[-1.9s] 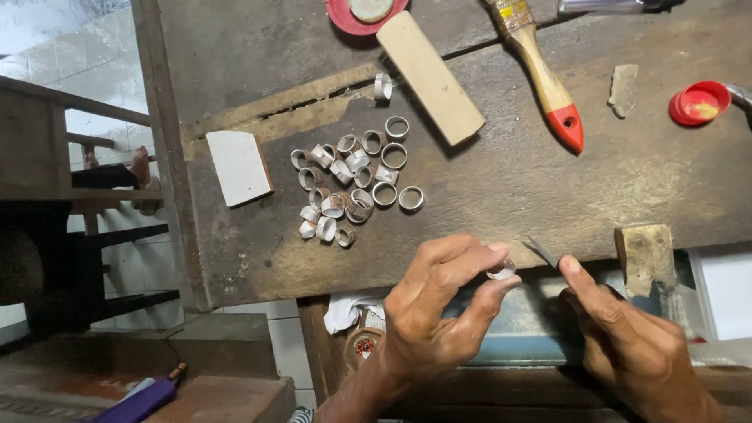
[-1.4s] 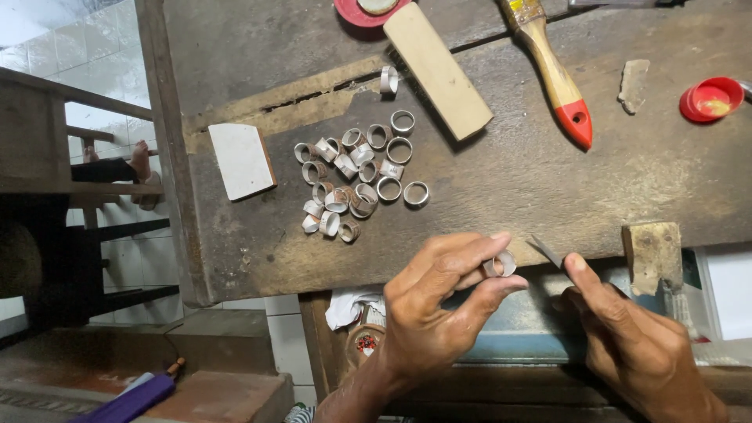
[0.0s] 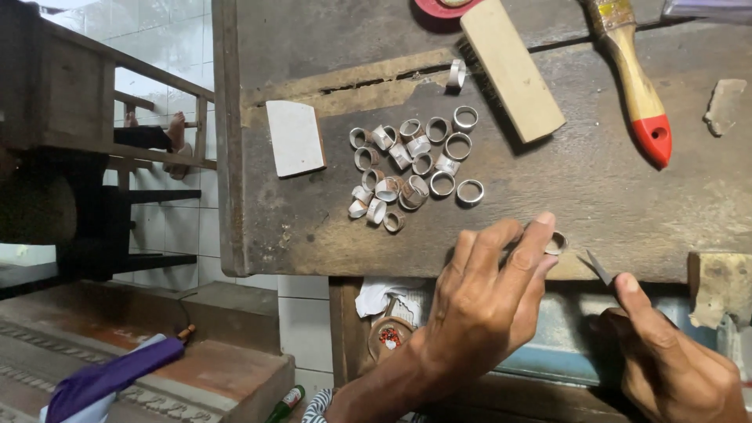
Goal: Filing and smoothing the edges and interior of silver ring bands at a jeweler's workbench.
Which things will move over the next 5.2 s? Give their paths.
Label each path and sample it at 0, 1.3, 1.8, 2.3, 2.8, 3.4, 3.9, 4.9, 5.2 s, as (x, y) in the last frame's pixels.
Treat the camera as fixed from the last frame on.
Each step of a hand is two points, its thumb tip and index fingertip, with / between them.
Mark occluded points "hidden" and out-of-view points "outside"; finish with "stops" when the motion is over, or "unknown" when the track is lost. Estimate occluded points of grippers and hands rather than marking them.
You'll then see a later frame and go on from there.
silver ring band: (470, 192) (523, 247) (521, 245) (522, 247) (533, 261) (609, 325) (613, 331) (612, 320) (612, 318)
small metal needle file: (600, 268) (591, 270) (592, 270) (590, 269) (625, 296) (654, 343) (613, 329) (675, 315) (672, 315)
left hand: (554, 257)/(547, 218) (522, 270)/(519, 233) (520, 269)/(516, 225) (520, 272)/(516, 227) (525, 277)/(542, 248) (592, 334)/(608, 310) (616, 358)/(630, 311) (610, 341)/(631, 304) (609, 336)/(629, 304)
right hand: (622, 326)/(623, 288) (630, 326)/(619, 287) (617, 325)/(617, 286) (622, 325)/(618, 286) (631, 324)/(649, 288) (637, 346)/(645, 332) (635, 345)/(632, 336) (672, 334)/(662, 314) (671, 334)/(662, 314)

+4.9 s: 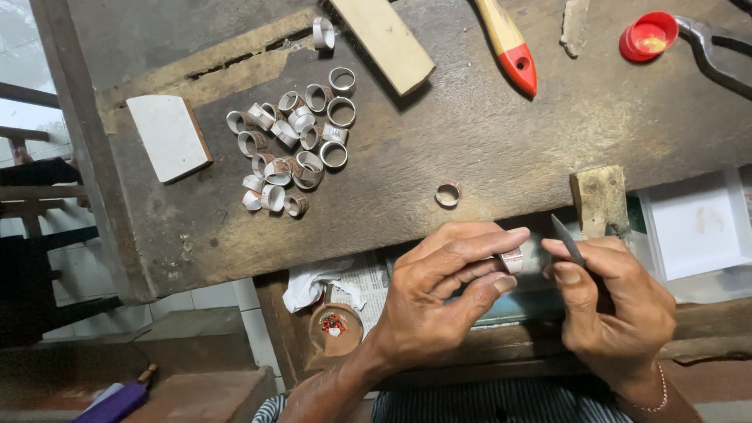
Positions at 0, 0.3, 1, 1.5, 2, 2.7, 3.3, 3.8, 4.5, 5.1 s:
silver ring band: (511, 260) (509, 258) (508, 261) (507, 260) (506, 260) (505, 256) (505, 256) (520, 272) (536, 273) (543, 279)
small metal needle file: (568, 241) (566, 242) (552, 242) (545, 243) (538, 244) (537, 246) (535, 246) (545, 265) (551, 266) (541, 247)
left hand: (510, 281)/(519, 240) (508, 276)/(516, 241) (505, 288)/(511, 242) (512, 288)/(513, 238) (512, 288)/(511, 240) (508, 282)/(508, 239) (506, 281)/(506, 238) (522, 297)/(524, 256) (516, 288)/(520, 260) (537, 302)/(537, 286)
right hand: (567, 260)/(558, 243) (567, 260)/(558, 243) (557, 264)/(550, 245) (553, 265)/(547, 246) (548, 267)/(544, 244) (547, 270)/(543, 247) (543, 272)/(542, 247) (540, 282)/(551, 261) (567, 273)/(556, 257) (564, 262)/(556, 247)

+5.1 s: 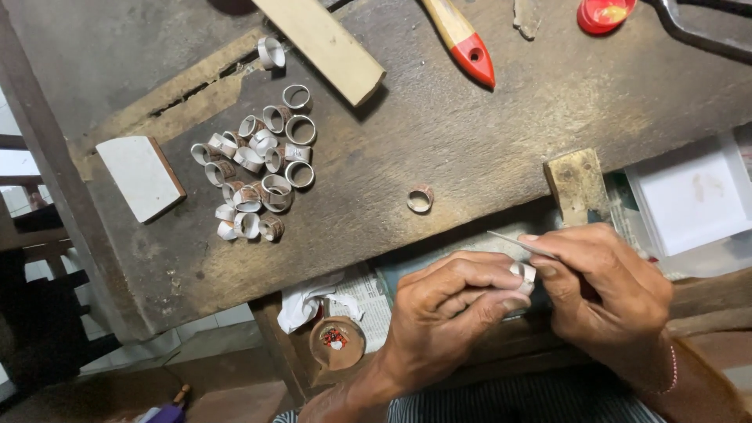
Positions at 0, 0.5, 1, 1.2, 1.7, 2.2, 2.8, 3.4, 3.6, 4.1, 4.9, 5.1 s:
silver ring band: (523, 277) (515, 272) (508, 268) (506, 267) (502, 266) (498, 263) (499, 259) (506, 268) (502, 267) (501, 260) (491, 257) (492, 258)
small metal needle file: (519, 243) (509, 246) (496, 248) (493, 248) (510, 240) (506, 239) (502, 240) (486, 245) (484, 245) (493, 248) (546, 248) (548, 248)
left hand: (519, 303)/(518, 286) (517, 302)/(513, 280) (512, 292)/(489, 257) (514, 295)/(492, 254) (507, 293)/(493, 252) (510, 293)/(490, 248) (508, 291)/(488, 246) (510, 294)/(500, 263) (506, 291)/(501, 261) (491, 280)/(485, 259) (498, 279)/(480, 220) (495, 278)/(476, 218)
right hand: (543, 257)/(534, 242) (538, 258)/(527, 242) (531, 263)/(517, 245) (529, 263)/(517, 247) (534, 259)/(527, 239) (531, 259)/(525, 241) (528, 262)/(523, 244) (526, 270)/(519, 238) (525, 271)/(523, 245) (529, 271)/(531, 251) (570, 263)/(572, 252) (574, 262)/(576, 251)

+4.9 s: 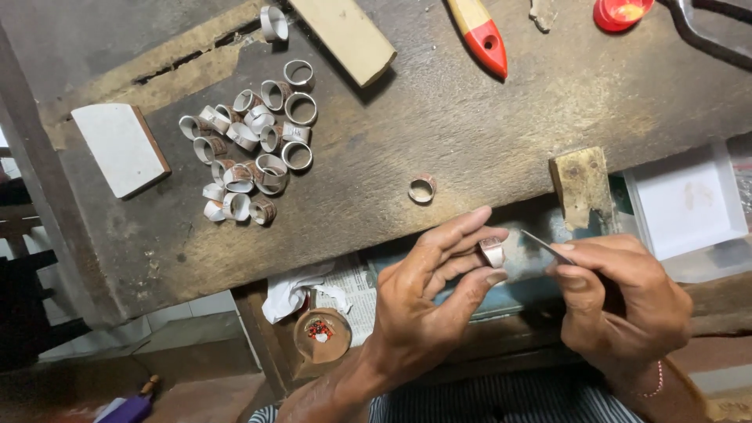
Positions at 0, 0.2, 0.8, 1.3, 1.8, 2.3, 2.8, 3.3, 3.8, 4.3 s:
silver ring band: (492, 251) (494, 252) (492, 252) (492, 252) (489, 250) (487, 249) (493, 257) (502, 265) (516, 268) (491, 251)
small metal needle file: (546, 246) (548, 246) (541, 244) (533, 243) (529, 244) (530, 243) (514, 253) (523, 259) (512, 251) (517, 235)
left hand: (498, 274)/(484, 214) (495, 273)/(480, 211) (492, 269)/(479, 213) (490, 268)/(480, 214) (496, 272)/(479, 217) (488, 269)/(479, 215) (493, 273)/(494, 235) (481, 261)/(498, 244) (504, 293)/(497, 271) (494, 280)/(478, 235)
right hand: (570, 262)/(571, 251) (574, 261)/(575, 250) (570, 262)/(567, 248) (564, 258)/(558, 242) (559, 260)/(554, 244) (563, 258)/(556, 244) (519, 265)/(527, 252) (533, 261)/(531, 254) (535, 257)/(531, 249) (548, 256)/(544, 238)

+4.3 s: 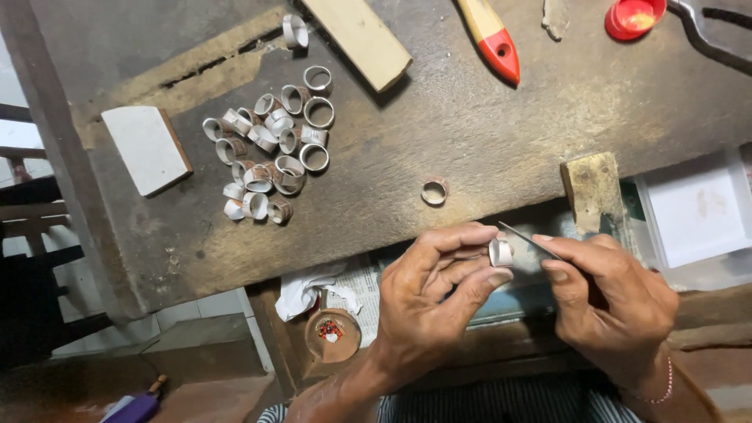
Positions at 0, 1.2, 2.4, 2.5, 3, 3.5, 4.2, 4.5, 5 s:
silver ring band: (501, 253) (492, 250) (409, 224) (408, 215) (411, 215) (416, 216) stops
small metal needle file: (526, 239) (491, 215) (478, 225) (473, 235) (460, 239) (463, 241) (452, 231) stops
left hand: (503, 281)/(488, 237) (496, 276)/(480, 237) (392, 228)/(412, 202) (402, 229)/(405, 197) (410, 227)/(391, 195) (415, 227)/(396, 200) (413, 227)/(413, 227) (410, 227)/(411, 226) (416, 225)/(417, 224)
right hand: (557, 259)/(553, 242) (530, 254)/(521, 227) (534, 285)/(500, 240) (530, 286)/(494, 252) (523, 298)/(479, 251) (532, 309)/(481, 251) (520, 287)/(477, 245) (529, 291)/(478, 249) (532, 277)/(480, 247)

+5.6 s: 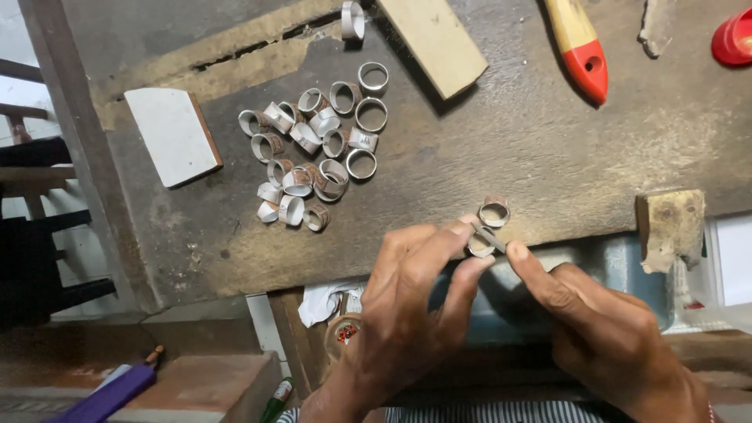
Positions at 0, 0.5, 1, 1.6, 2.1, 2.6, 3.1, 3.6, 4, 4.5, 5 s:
left hand: (478, 258)/(478, 259) (460, 276)/(474, 257) (460, 262)/(474, 260) (464, 262)/(474, 261) (461, 262)/(473, 260) (462, 266)/(473, 261) (450, 261)/(477, 255) (454, 268)/(474, 258) (459, 265)/(478, 262) (460, 270)/(479, 267) (464, 273)/(486, 263)
right hand: (568, 297)/(514, 259) (562, 304)/(510, 250) (560, 318)/(520, 274) (562, 306)/(518, 273) (562, 296)/(505, 252) (562, 304)/(521, 267) (559, 286)/(513, 248) (556, 308)/(516, 264) (569, 303)/(522, 268) (565, 295)/(511, 257) (573, 302)/(520, 261)

